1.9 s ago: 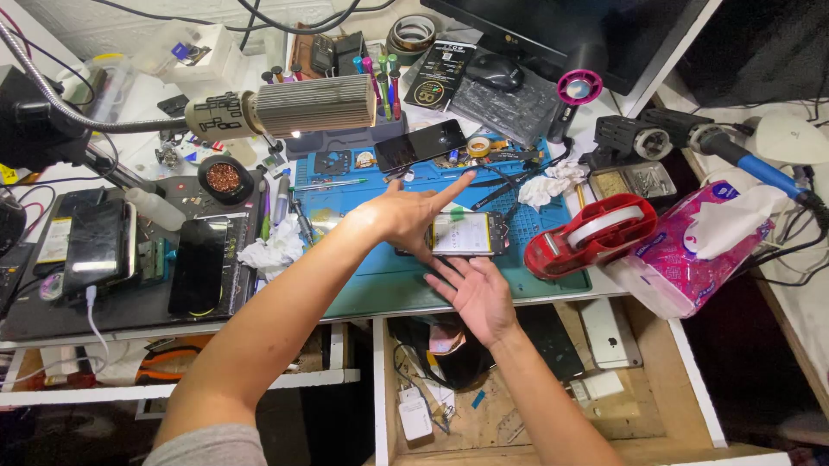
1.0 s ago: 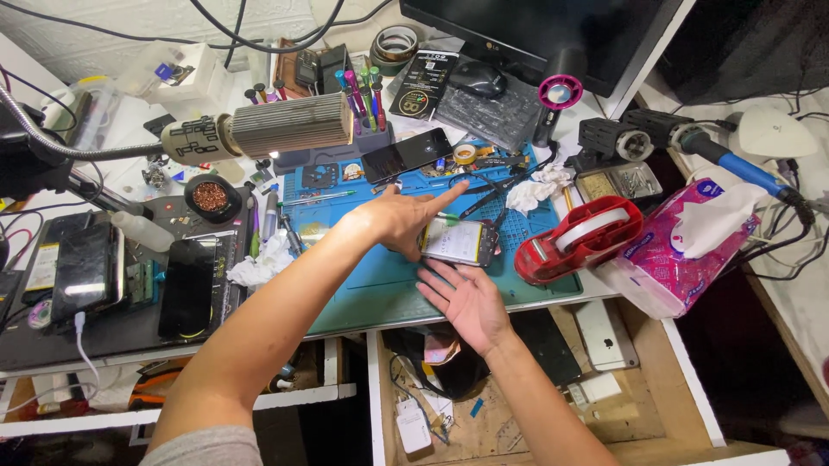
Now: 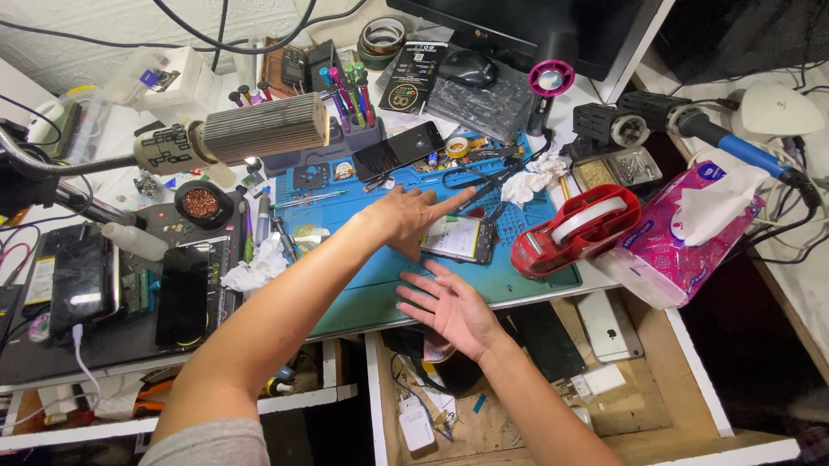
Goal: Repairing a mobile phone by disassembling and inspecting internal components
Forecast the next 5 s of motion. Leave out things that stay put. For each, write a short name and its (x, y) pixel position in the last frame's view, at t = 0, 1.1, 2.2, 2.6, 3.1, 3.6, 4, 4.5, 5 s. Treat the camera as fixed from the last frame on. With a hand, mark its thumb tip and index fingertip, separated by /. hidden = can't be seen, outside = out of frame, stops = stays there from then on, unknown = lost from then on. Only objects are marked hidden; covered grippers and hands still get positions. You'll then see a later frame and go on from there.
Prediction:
opened phone body with white battery: (451, 237) (453, 244) (413, 286) (412, 281) (399, 275) (411, 302) (426, 354) (433, 330) (422, 282)
black lanyard with red tag: (487, 188) (487, 188) (487, 188) (487, 188) (477, 220) (481, 210) stops
left hand: (412, 256)/(472, 188) (407, 272)/(473, 182) (358, 287)/(438, 239) (358, 290)/(429, 230) (340, 282)/(417, 220) (346, 289)/(441, 249) (359, 327)/(443, 325) (370, 296)/(481, 274) (439, 325)/(377, 232)
right hand: (436, 280)/(422, 261) (497, 243)/(462, 232) (459, 261)/(457, 271) (460, 256)/(460, 268) (477, 257)/(484, 232) (477, 249)/(448, 244) (459, 265)/(398, 293) (463, 266)/(407, 298) (474, 272)/(424, 259)

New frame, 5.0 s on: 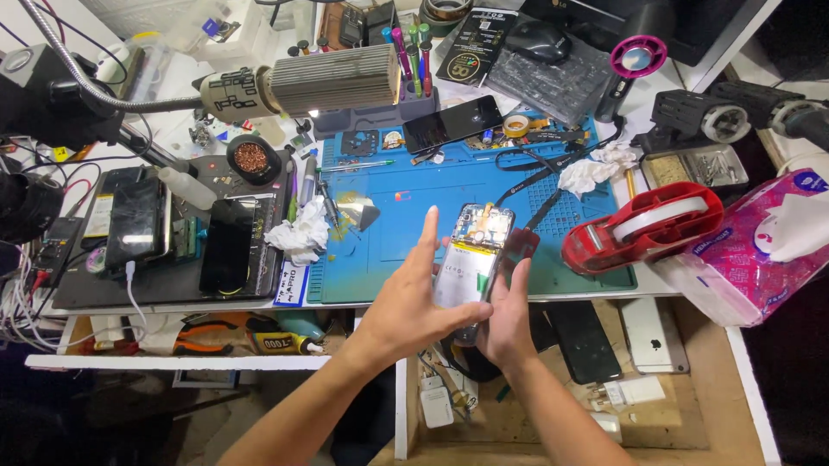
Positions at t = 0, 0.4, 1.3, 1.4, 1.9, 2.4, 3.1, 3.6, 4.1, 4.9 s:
opened phone body with white battery: (470, 265) (470, 262) (472, 262) (472, 261) (455, 255) (427, 264) (428, 263) (429, 264) (425, 268) (423, 269)
blue and copper phone motherboard: (483, 228) (484, 229) (489, 226) (489, 225) (456, 225) hidden hidden hidden hidden hidden
left hand: (488, 312)/(431, 207) (487, 307)/(431, 199) (483, 294)/(420, 197) (485, 295)/(418, 197) (467, 297)/(383, 210) (450, 316)/(351, 244) (445, 317)/(354, 245) (446, 304)/(354, 236) (446, 306)/(351, 241) (447, 308)/(347, 243)
right hand: (526, 261)/(471, 242) (521, 270)/(462, 238) (525, 269)/(480, 237) (523, 269)/(483, 237) (526, 271)/(488, 231) (531, 280)/(496, 232) (528, 282)/(478, 234) (534, 284)/(481, 235) (537, 287)/(482, 237) (539, 284)/(499, 234)

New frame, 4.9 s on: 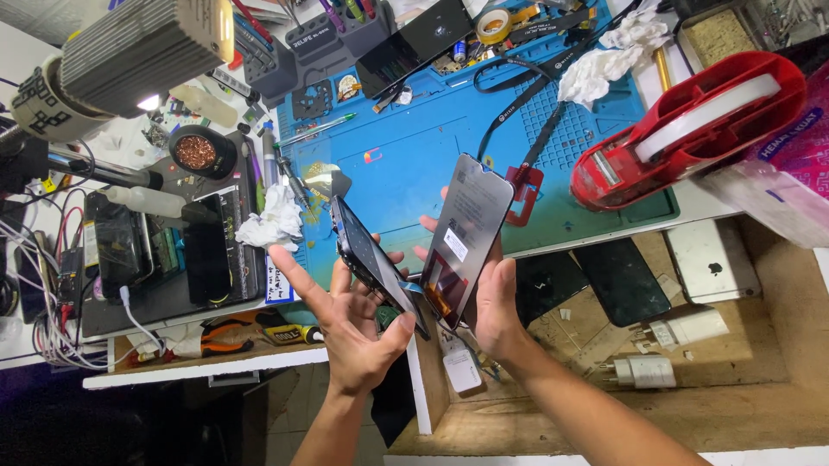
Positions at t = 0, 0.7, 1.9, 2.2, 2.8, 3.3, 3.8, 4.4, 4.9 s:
opened phone body with white battery: (374, 263) (375, 264) (390, 262) (423, 238) (457, 228) (418, 283) (410, 295) (418, 291) (416, 290)
blue and copper phone motherboard: hidden hidden (365, 279) (394, 248) (450, 219) (407, 244) (398, 252) stops
left hand: (410, 306)/(275, 252) (408, 306)/(274, 253) (418, 303)/(291, 246) (436, 290)/(346, 186) (468, 278)/(406, 151) (367, 301)/(285, 220) (388, 287)/(307, 208) (396, 290)/(297, 217) (397, 287)/(295, 211)
right hand: (510, 268)/(464, 196) (511, 269)/(463, 198) (506, 263)/(445, 204) (500, 250)/(408, 223) (516, 225)/(456, 202) (472, 236)/(385, 241) (474, 241)/(408, 251) (480, 244)/(421, 246) (477, 243)/(413, 244)

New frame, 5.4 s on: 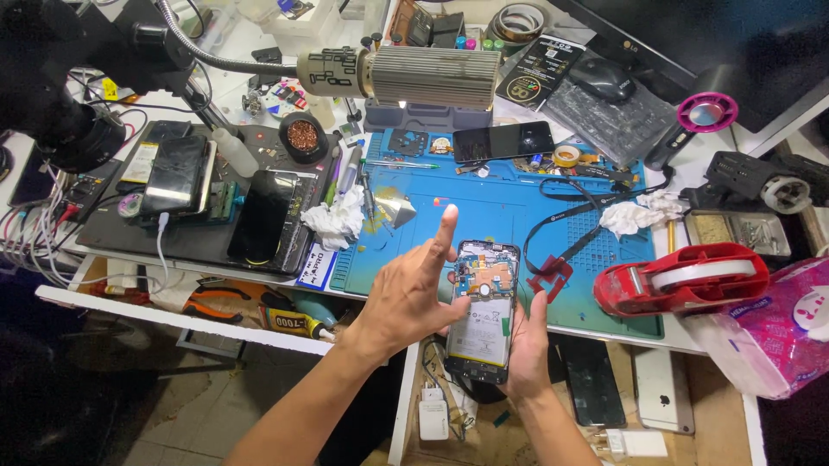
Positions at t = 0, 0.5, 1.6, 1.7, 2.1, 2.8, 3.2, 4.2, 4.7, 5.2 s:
blue and copper phone motherboard: (484, 277) (485, 274) (483, 268) (484, 267) (491, 260) (496, 261) stops
left hand: (464, 295)/(447, 214) (457, 289)/(469, 241) (447, 265)/(465, 196) (447, 265)/(457, 187) (460, 233)/(471, 234) (472, 234)/(482, 235) (466, 239)/(480, 237) (470, 257)/(479, 242) (464, 250)/(478, 244) (473, 245)/(473, 247)
right hand: (541, 294)/(481, 279) (531, 292)/(474, 286) (517, 291)/(457, 286) (517, 290)/(460, 277) (523, 287)/(469, 273) (527, 288)/(471, 274) (528, 286)/(470, 277) (531, 285)/(469, 277) (530, 284)/(470, 273) (532, 284)/(471, 269)

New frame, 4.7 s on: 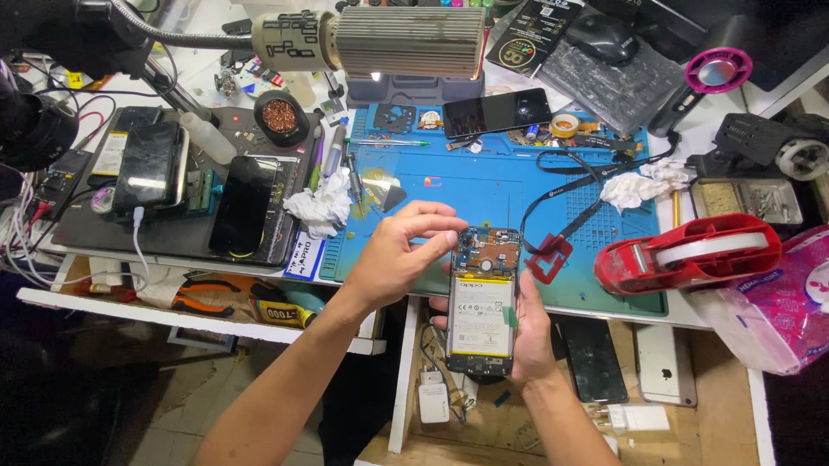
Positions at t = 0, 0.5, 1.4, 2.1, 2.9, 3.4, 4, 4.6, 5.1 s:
opened phone body with white battery: (483, 303) (484, 303) (481, 305) (482, 303) (476, 300) (468, 310) (466, 318) (470, 318) (468, 305)
blue and copper phone motherboard: (487, 251) (486, 252) (482, 255) (484, 254) (480, 251) (484, 268) (483, 275) (481, 275) (477, 256)
left hand: (452, 237)/(467, 229) (462, 230)/(462, 232) (456, 230)/(451, 240) (447, 236)/(463, 230) (458, 306)/(447, 256) (450, 317)/(458, 275) (446, 328)/(458, 284) (449, 316)/(450, 286) (449, 312)/(453, 281)
right hand: (524, 270)/(461, 259) (526, 269)/(462, 255) (530, 273)/(459, 269) (532, 271)/(463, 260) (516, 277)/(463, 273) (499, 278)/(487, 272) (492, 282)/(485, 279) (490, 274)/(488, 280) (520, 274)/(477, 260)

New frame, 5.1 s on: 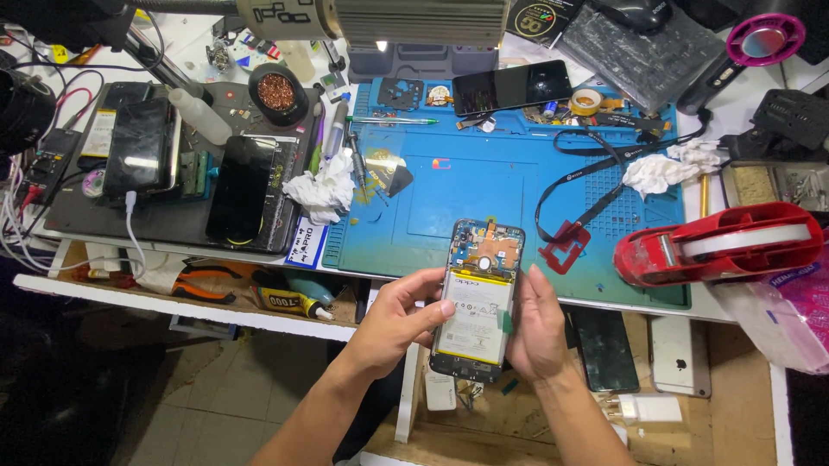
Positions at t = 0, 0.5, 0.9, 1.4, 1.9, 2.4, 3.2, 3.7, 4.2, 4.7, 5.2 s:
opened phone body with white battery: (477, 299) (504, 287) (518, 275) (527, 273) (528, 270) (520, 269) (520, 269) (523, 267) (529, 265) (527, 267) (529, 276)
blue and copper phone motherboard: (487, 247) (522, 238) (541, 237) (549, 237) (549, 238) (538, 240) (538, 242) (542, 241) stops
left hand: (457, 307)/(461, 273) (477, 288)/(454, 219) (537, 350)/(503, 308) (535, 321)/(518, 311) (531, 312)/(513, 307) (534, 314)/(516, 313) (533, 312)/(512, 314) (533, 310)/(513, 319) (537, 308)/(519, 315) (537, 308)/(519, 317) (528, 305)/(510, 308)
right hand: (534, 267)/(487, 251) (547, 263)/(475, 248) (565, 264)/(482, 247) (572, 263)/(495, 238) (566, 269)/(515, 238) (559, 271)/(483, 252) (561, 266)/(486, 255) (566, 267)/(481, 251) (566, 263)/(488, 251) (575, 272)/(504, 241) (543, 289)/(505, 252)

